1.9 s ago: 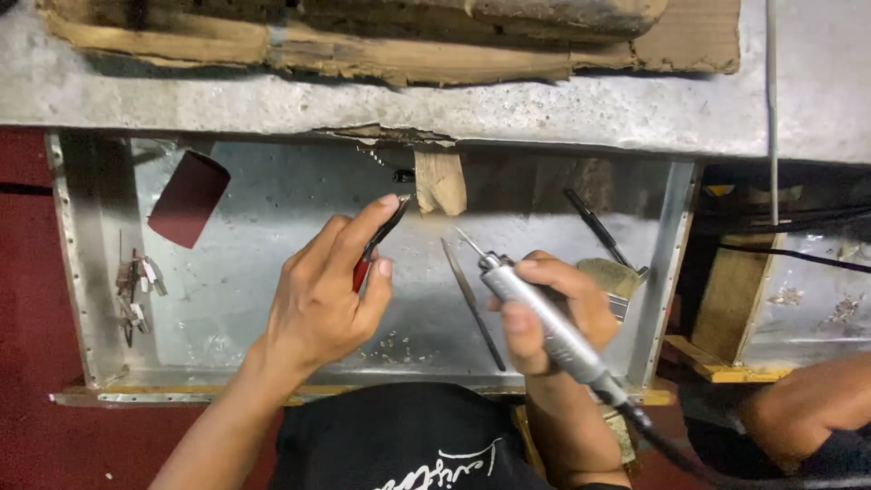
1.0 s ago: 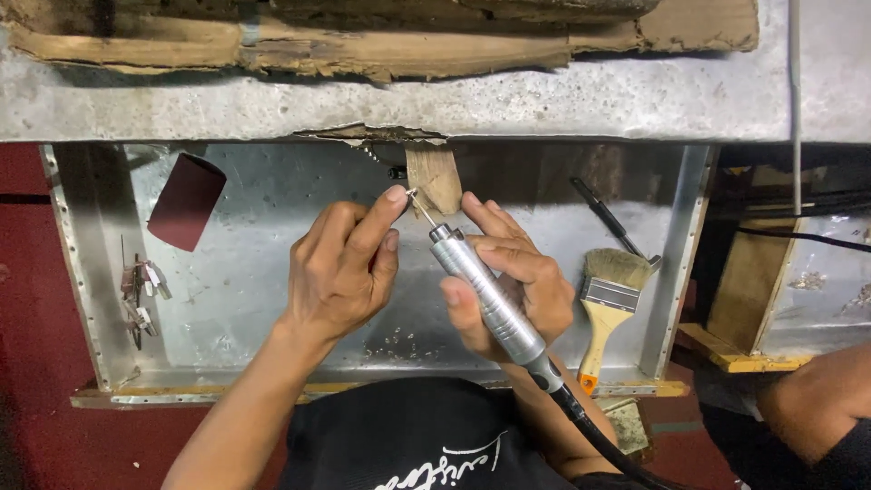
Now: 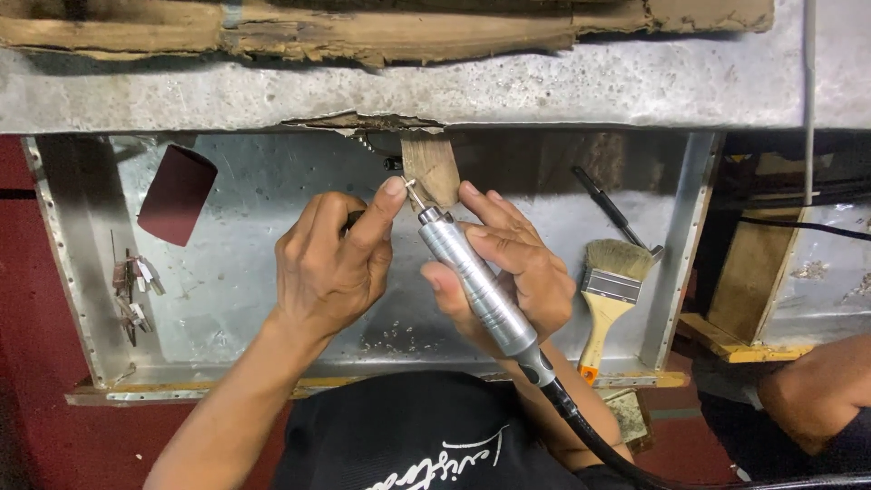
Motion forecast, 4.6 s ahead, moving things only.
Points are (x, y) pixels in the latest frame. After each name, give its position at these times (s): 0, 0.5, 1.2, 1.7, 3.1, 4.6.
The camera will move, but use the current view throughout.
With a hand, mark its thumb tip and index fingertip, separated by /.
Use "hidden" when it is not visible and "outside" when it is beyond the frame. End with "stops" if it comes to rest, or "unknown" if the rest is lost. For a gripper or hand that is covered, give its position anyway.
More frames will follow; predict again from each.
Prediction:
silver rotary tool handpiece: (478, 284) (476, 284) (484, 292) (479, 287) (482, 281) (556, 360)
red and black handled pliers: (355, 219) (355, 218) (372, 231) (362, 227) (351, 219) (397, 362)
tiny metal jewelry piece: (411, 182) (411, 182) (409, 182) (411, 181) (414, 179) (469, 320)
left hand: (368, 220)/(393, 191) (378, 221)/(393, 189) (382, 221)/(391, 185) (378, 218)/(392, 188) (370, 218)/(396, 184) (389, 391)/(467, 301)
right hand: (423, 271)/(474, 240) (421, 275)/(471, 242) (443, 276)/(477, 248) (431, 274)/(472, 244) (423, 271)/(474, 240) (477, 331)/(523, 333)

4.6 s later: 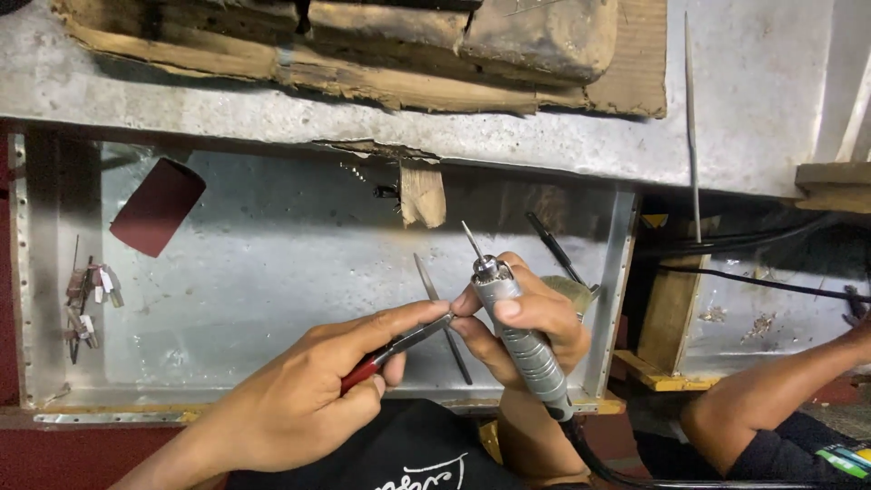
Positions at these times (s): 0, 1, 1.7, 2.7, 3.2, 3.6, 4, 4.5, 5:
silver rotary tool handpiece: (524, 340) (471, 280) (458, 274) (454, 273) (455, 274) (469, 282) (466, 278) (462, 275) (459, 276)
red and black handled pliers: (385, 355) (327, 219) (329, 221) (330, 222) (330, 222) (357, 230) (364, 224) (328, 225) (328, 227)
tiny metal jewelry piece: (452, 314) (402, 187) stops
left hand: (376, 382)/(448, 303) (355, 235)/(385, 184) (333, 233)/(390, 185) (329, 231)/(391, 184) (326, 228)/(390, 183) (373, 239)/(385, 183) (362, 241)/(384, 183) (339, 235)/(387, 184) (336, 237)/(387, 185)
right hand: (458, 324)/(501, 313) (438, 267)/(467, 247) (417, 267)/(455, 237) (409, 262)/(452, 232) (409, 261)/(451, 234) (432, 267)/(463, 247) (427, 264)/(460, 243) (419, 264)/(456, 242) (414, 267)/(456, 240)

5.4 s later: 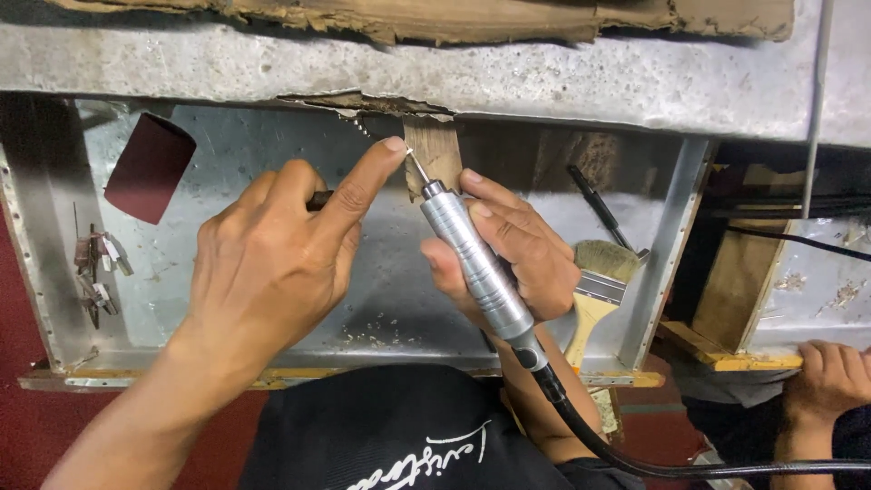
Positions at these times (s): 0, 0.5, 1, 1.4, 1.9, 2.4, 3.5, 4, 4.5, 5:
silver rotary tool handpiece: (478, 263) (472, 261) (471, 262) (492, 278) (484, 269) (487, 276) (477, 268) (484, 268) (526, 286) (554, 346)
red and black handled pliers: (323, 200) (322, 202) (323, 202) (352, 205) (358, 193) (349, 209) (337, 200) (341, 199) (373, 255) (380, 339)
tiny metal jewelry piece: (410, 150) (409, 150) (410, 151) (402, 147) (407, 146) (402, 151) (417, 162) (417, 164) (439, 231) (463, 306)
left hand: (335, 205)/(391, 143) (333, 207)/(389, 144) (329, 204)/(391, 144) (370, 220)/(386, 145) (362, 210)/(386, 144) (367, 226)/(387, 149) (327, 194)/(389, 144) (312, 195)/(391, 143) (374, 278)/(408, 197) (385, 363)/(457, 293)
right hand: (422, 249)/(473, 216) (418, 245)/(471, 211) (417, 246)/(470, 211) (448, 260)/(493, 231) (429, 257)/(482, 225) (441, 266)/(493, 227) (425, 252)/(476, 223) (434, 255)/(490, 222) (478, 269)/(519, 227) (477, 308)/(529, 317)

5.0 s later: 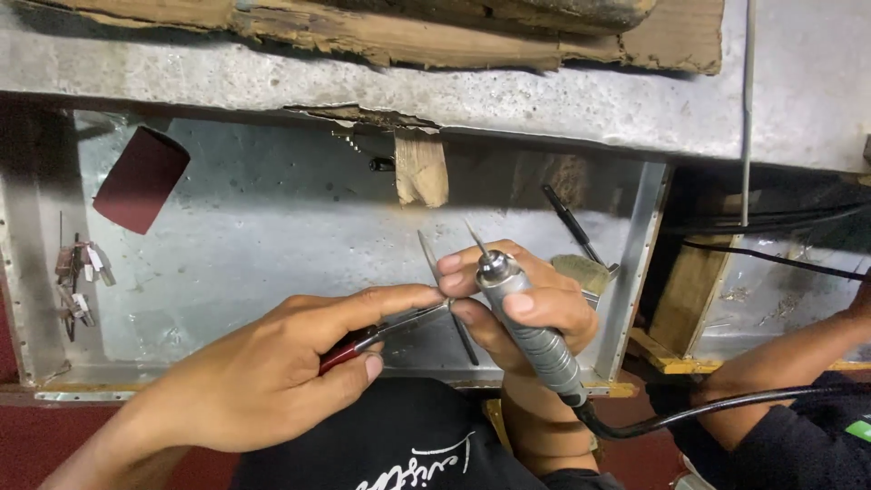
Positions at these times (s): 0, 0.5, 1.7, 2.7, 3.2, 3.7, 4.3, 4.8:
silver rotary tool handpiece: (532, 331) (531, 319) (467, 269) (508, 274) (534, 308) (511, 291) (472, 284) (472, 282)
red and black handled pliers: (373, 335) (375, 325) (335, 210) (369, 250) (379, 326) (372, 251) (337, 220) (337, 220)
tiny metal jewelry piece: (450, 301) (454, 292) (411, 175) (441, 246) (459, 290) (435, 235) (412, 182) (411, 184)
left hand: (378, 357)/(444, 293) (364, 344)/(430, 274) (330, 214)/(396, 165) (370, 263)/(404, 198) (387, 345)/(445, 279) (362, 259)/(398, 201) (344, 210)/(393, 174) (342, 209)/(393, 174)
right hand: (463, 303)/(510, 301) (463, 298)/(511, 287) (428, 259)/(463, 223) (458, 266)/(495, 232) (470, 296)/(515, 275) (483, 321)/(499, 240) (444, 272)/(467, 237) (442, 270)/(466, 238)

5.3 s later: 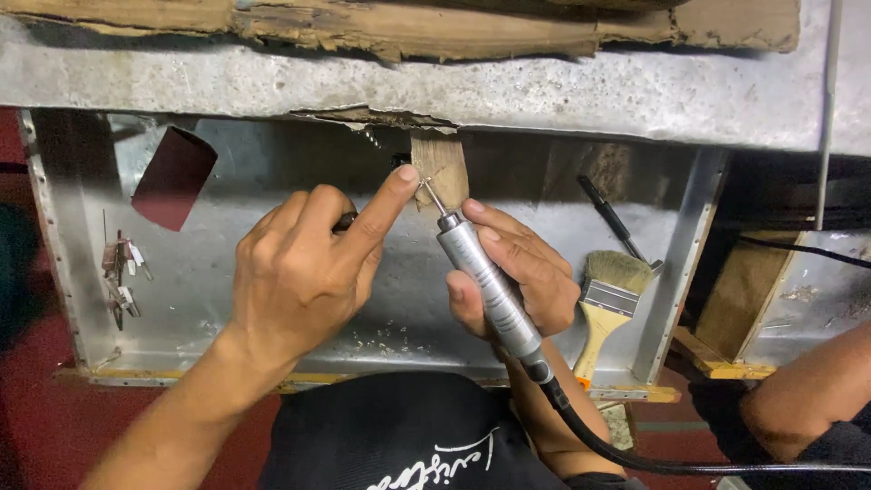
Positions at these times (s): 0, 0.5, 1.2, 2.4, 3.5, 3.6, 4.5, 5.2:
silver rotary tool handpiece: (490, 290) (490, 289) (489, 287) (502, 287) (541, 292) (576, 282) (539, 257) (405, 311)
red and black handled pliers: (347, 220) (347, 221) (345, 223) (374, 224) (376, 228) (370, 238) (291, 257) (289, 276)
left hand: (364, 204)/(405, 173) (354, 209)/(405, 173) (351, 210)/(405, 174) (383, 238)/(401, 173) (383, 237)/(397, 175) (386, 258)/(395, 177) (295, 277)/(305, 248) (382, 325)/(414, 302)
right hand: (457, 277)/(484, 242) (457, 278)/(484, 239) (455, 275)/(484, 234) (473, 278)/(509, 243) (515, 280)/(542, 243) (562, 263)/(578, 240) (567, 257)/(531, 261) (417, 332)/(459, 272)

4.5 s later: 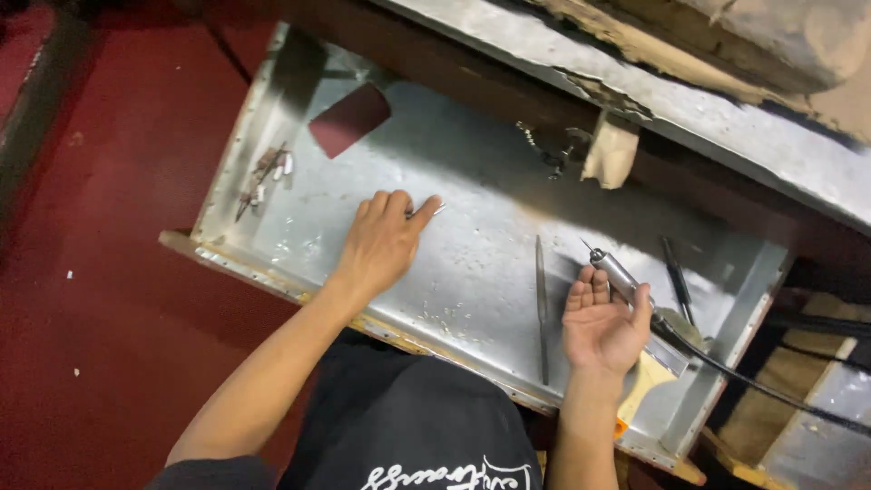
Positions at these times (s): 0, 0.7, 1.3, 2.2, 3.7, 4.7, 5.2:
silver rotary tool handpiece: (623, 282) (526, 267) (498, 214) (470, 172) (371, 241) (400, 131) (418, 109)
shallow brown wooden drawer: hidden hidden hidden hidden (537, 226) (530, 148) (566, 119)
small black-handled tool: hidden hidden hidden hidden (610, 232) (717, 262) (751, 254)
left hand: (413, 227)/(433, 207) (528, 255)/(546, 254) (469, 173)/(519, 201) (433, 143)/(468, 142) (356, 207)/(364, 209) (400, 88)/(401, 106) (395, 55)/(409, 71)
right hand: (651, 287)/(614, 284) (518, 297)/(572, 256) (675, 307)/(683, 306) (626, 296)/(644, 282) (617, 245)/(616, 219) (714, 256)/(725, 271) (738, 255)/(741, 261)

